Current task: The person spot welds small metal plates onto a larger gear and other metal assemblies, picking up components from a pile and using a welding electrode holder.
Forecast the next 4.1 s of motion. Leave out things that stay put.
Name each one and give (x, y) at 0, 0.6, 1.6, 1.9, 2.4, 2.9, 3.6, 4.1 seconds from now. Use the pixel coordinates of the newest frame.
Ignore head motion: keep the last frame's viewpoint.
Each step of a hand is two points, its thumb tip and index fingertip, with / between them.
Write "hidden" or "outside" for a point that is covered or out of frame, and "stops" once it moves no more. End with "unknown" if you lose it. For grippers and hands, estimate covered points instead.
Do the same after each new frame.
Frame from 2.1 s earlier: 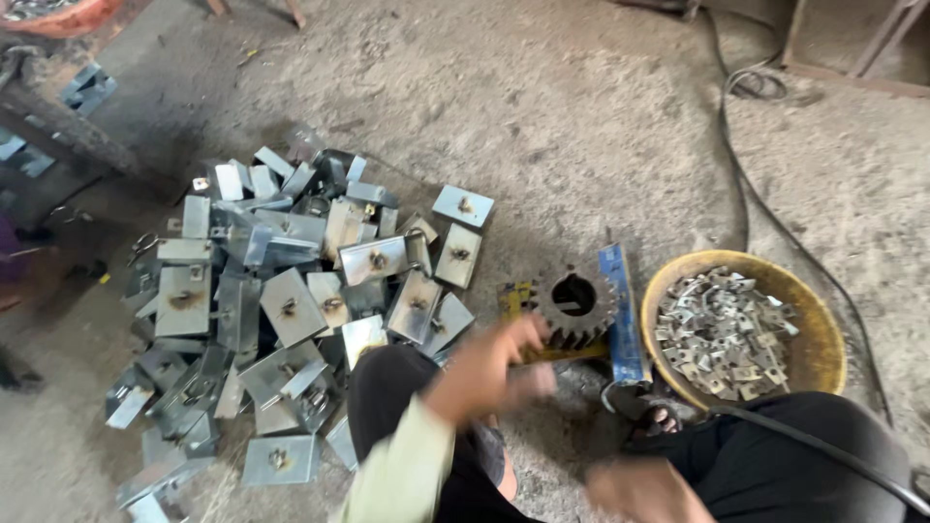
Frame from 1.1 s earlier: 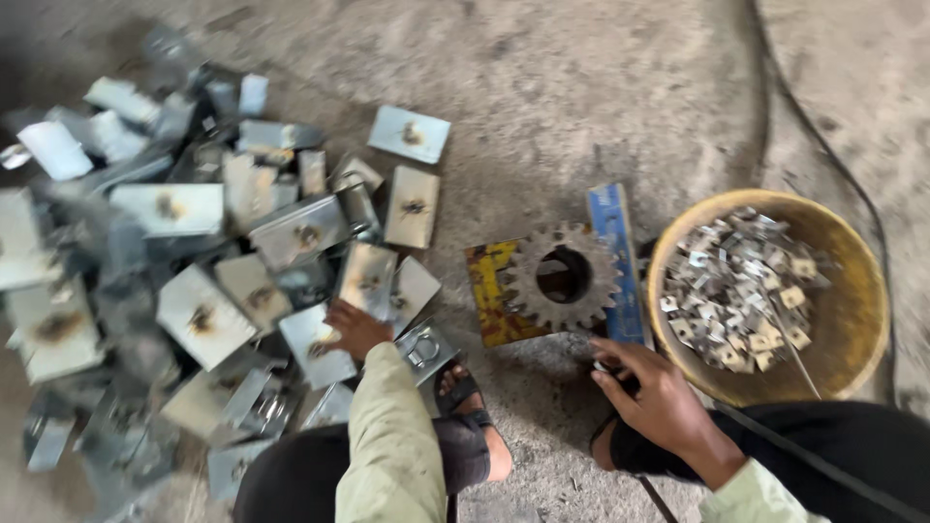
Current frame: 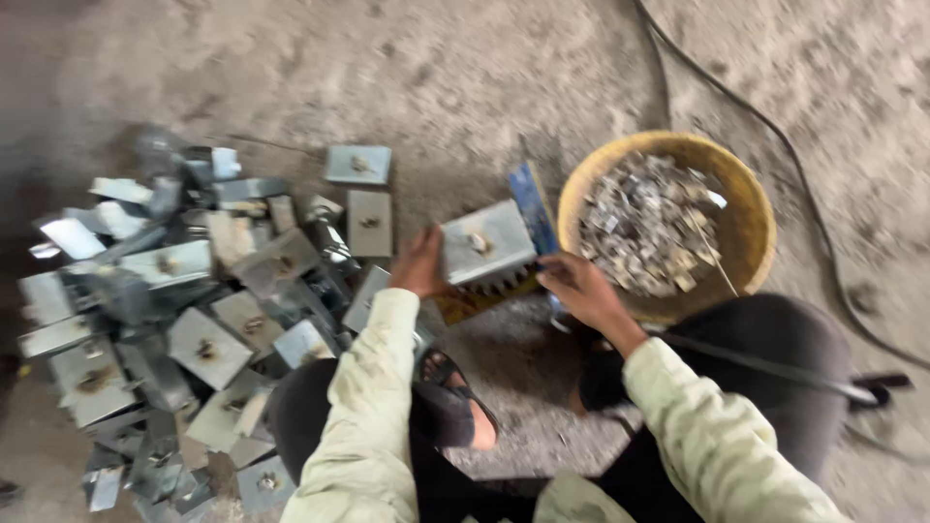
welding electrode holder with rod: (873, 389) (873, 389) (873, 389) (873, 389) (839, 303) (625, 301) (630, 330) (634, 341)
small metal tab with hole: hidden hidden hidden hidden (423, 279) (411, 259) hidden hidden
left hand: (454, 290)/(438, 221) (613, 292)/(616, 278) (476, 359)/(461, 354) outside (432, 282)/(427, 286) (417, 261)/(408, 265) (471, 304)/(437, 232) (466, 293)/(434, 230)
right hand: (541, 276)/(540, 260) (557, 349)/(564, 344) (758, 370)/(762, 371) (883, 402)/(813, 417) (852, 319)/(837, 296) (591, 345)/(649, 277) (600, 353)/(648, 305) (595, 365)/(650, 312)

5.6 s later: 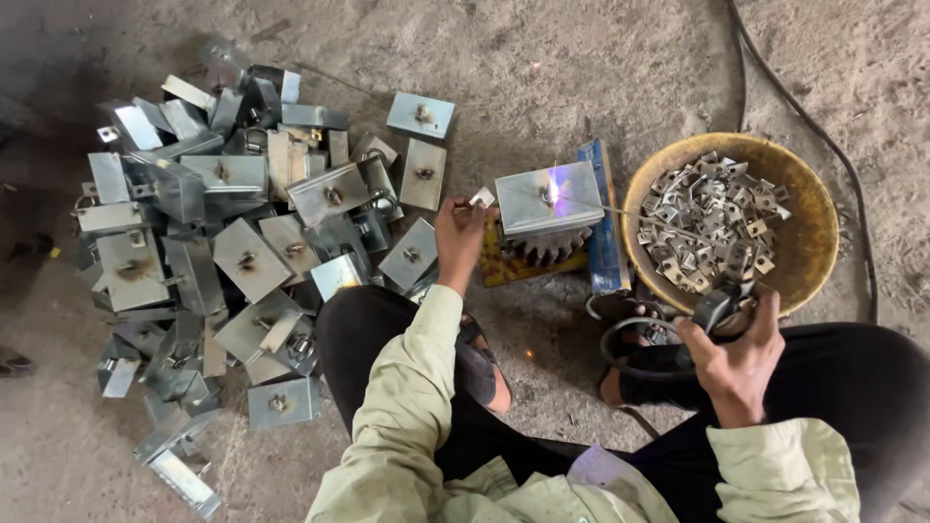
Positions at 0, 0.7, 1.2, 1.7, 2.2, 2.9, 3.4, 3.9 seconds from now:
welding electrode holder with rod: (722, 298) (734, 323) (699, 323) (716, 316) (728, 326) (708, 320) (742, 327) (693, 328)
right hand: (683, 320)/(731, 291) (691, 329)/(754, 290) (664, 333)/(715, 290) (678, 331)/(735, 292) (686, 340)/(747, 297) (675, 341)/(734, 295) (750, 298)/(759, 291) (656, 342)/(720, 298)

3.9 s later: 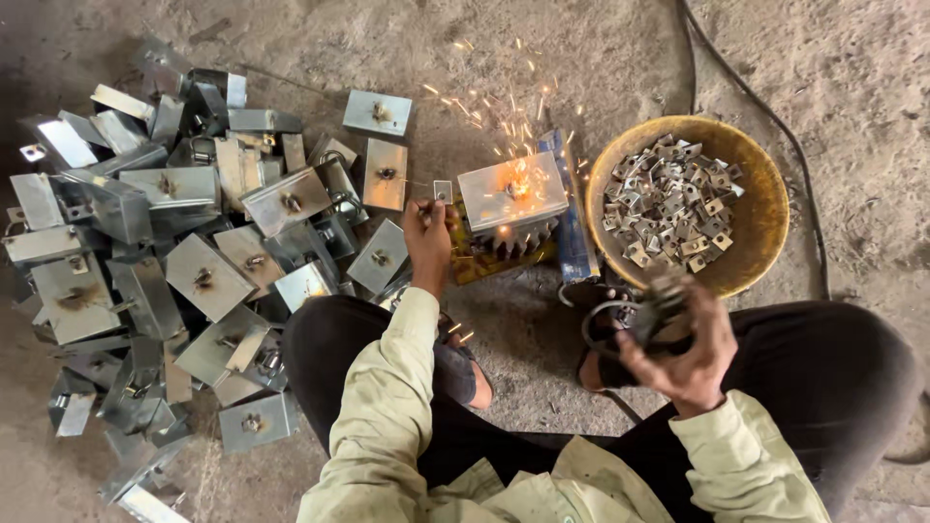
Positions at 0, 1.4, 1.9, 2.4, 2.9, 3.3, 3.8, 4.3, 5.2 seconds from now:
welding electrode holder with rod: (661, 312) (686, 327) (610, 342) (612, 346) (619, 348) (615, 349) (618, 348) (623, 344) (626, 342)
small metal tab with hole: (442, 190) (485, 226) (479, 223) (476, 225) (461, 238) (479, 229) (467, 238) (467, 237) (481, 226)
left hand: (440, 203)/(434, 210) (479, 236)/(481, 238) (472, 229)/(470, 230) (473, 232)/(471, 232) stops
right hand: (626, 329)/(683, 281) (643, 347)/(693, 301) (577, 360)/(627, 317) (581, 361)/(629, 318) (582, 367)/(622, 330) (582, 366)/(631, 317) (583, 367)/(629, 324) (586, 364)/(628, 327) (590, 363)/(637, 320)

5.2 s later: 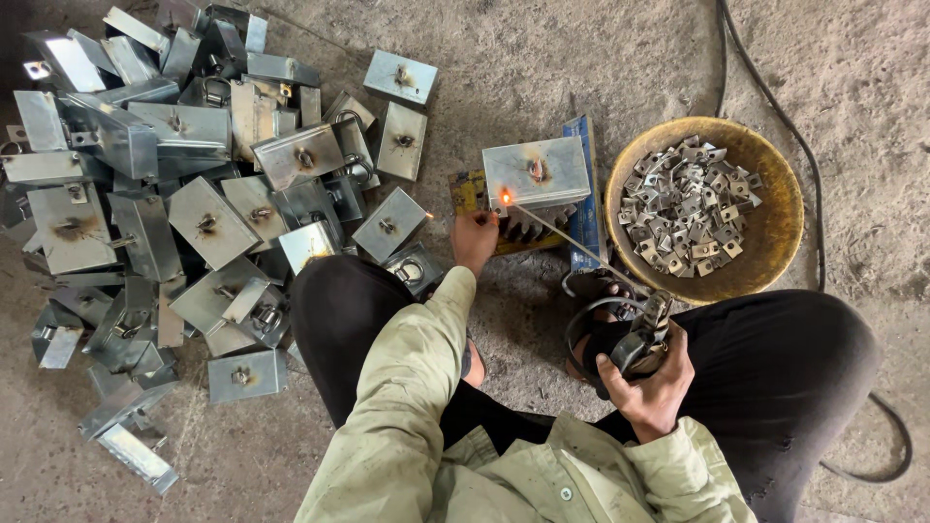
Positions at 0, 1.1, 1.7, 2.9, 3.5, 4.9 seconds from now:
rectangular steel lock box: (536, 173) (536, 173) (536, 173) (534, 173) (512, 180) (500, 138)
welding electrode holder with rod: (642, 338) (639, 334) (662, 320) (760, 301) (763, 300) (624, 297)
small metal tab with hole: (498, 208) (480, 214) (502, 215) hidden (503, 231) hidden
left hand: (495, 214)/(491, 217) (495, 213)/(488, 215) (499, 216)/(495, 219) (580, 224)/(605, 140) (554, 141)/(514, 117) (488, 197)/(486, 191)
right hand: (603, 355)/(656, 318) (600, 347)/(652, 309) (613, 335)/(678, 301) (743, 290)/(771, 275) (742, 295)/(769, 278) (588, 320)/(630, 278)

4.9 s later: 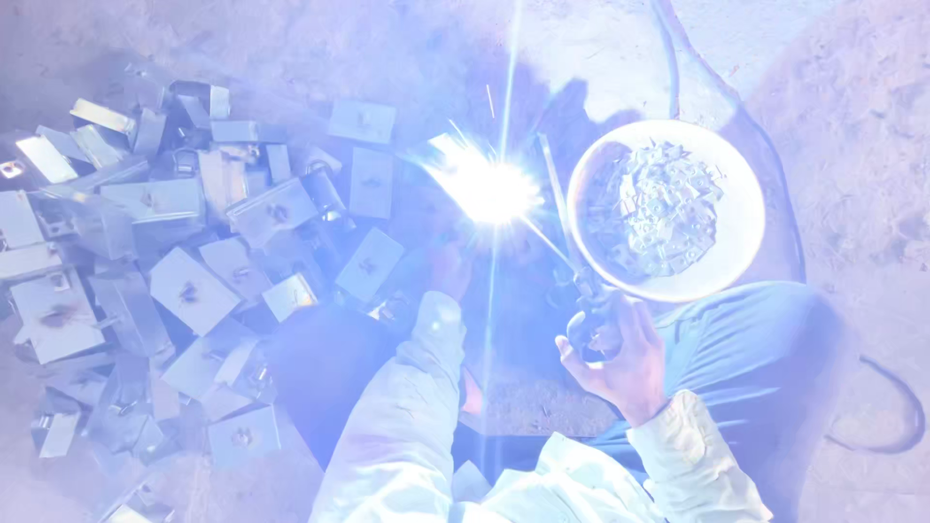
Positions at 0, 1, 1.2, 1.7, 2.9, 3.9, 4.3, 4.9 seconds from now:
rectangular steel lock box: (462, 171) (459, 177) (458, 178) (455, 182) (508, 207) stops
welding electrode holder with rod: (593, 315) (590, 320) (591, 320) (602, 316) (754, 286) (682, 305) (617, 307) (599, 351)
small metal tab with hole: hidden hidden hidden hidden hidden (483, 261) (461, 251) (468, 239)
left hand: (461, 228)/(459, 222) (464, 230)/(459, 220) (464, 230)/(453, 221) (458, 231)/(457, 222) (625, 243)/(636, 218) (470, 257)/(475, 262) (459, 248)/(456, 251) (462, 241)/(470, 247)
right hand: (562, 343)/(596, 296) (564, 342)/(604, 286) (565, 341)/(604, 286) (574, 339)/(621, 282) (724, 283)/(770, 259) (648, 310)/(687, 284) (583, 316)/(640, 276) (573, 367)/(573, 372)

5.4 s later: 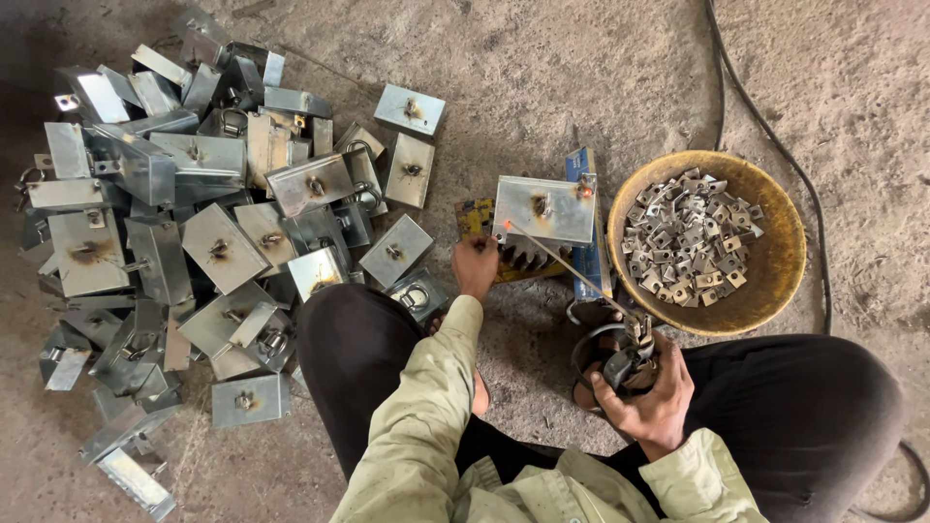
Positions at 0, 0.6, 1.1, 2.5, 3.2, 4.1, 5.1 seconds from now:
rectangular steel lock box: (545, 209) (545, 209) (545, 209) (545, 209) (545, 209) (528, 235) (523, 182)
welding electrode holder with rod: (629, 359) (629, 361) (629, 362) (629, 357) (699, 343) (742, 344) (638, 333)
small metal tab with hole: (589, 180) (589, 180) (589, 180) (589, 180) (589, 180) (517, 186) hidden
small metal tab with hole: (498, 237) (503, 238) (503, 240) (483, 241) (504, 242) (546, 284) hidden
left hand: (493, 237)/(489, 242) (497, 240)/(492, 245) (496, 240)/(494, 248) (494, 241)/(495, 242) (499, 242)/(495, 246) (482, 246)/(497, 249) (499, 232)/(496, 224)
right hand: (603, 374)/(653, 330) (600, 368)/(600, 376) (601, 370)/(604, 373) (597, 371)/(647, 322) (654, 353)/(714, 323) (713, 347)/(752, 318) (605, 348)/(659, 301)

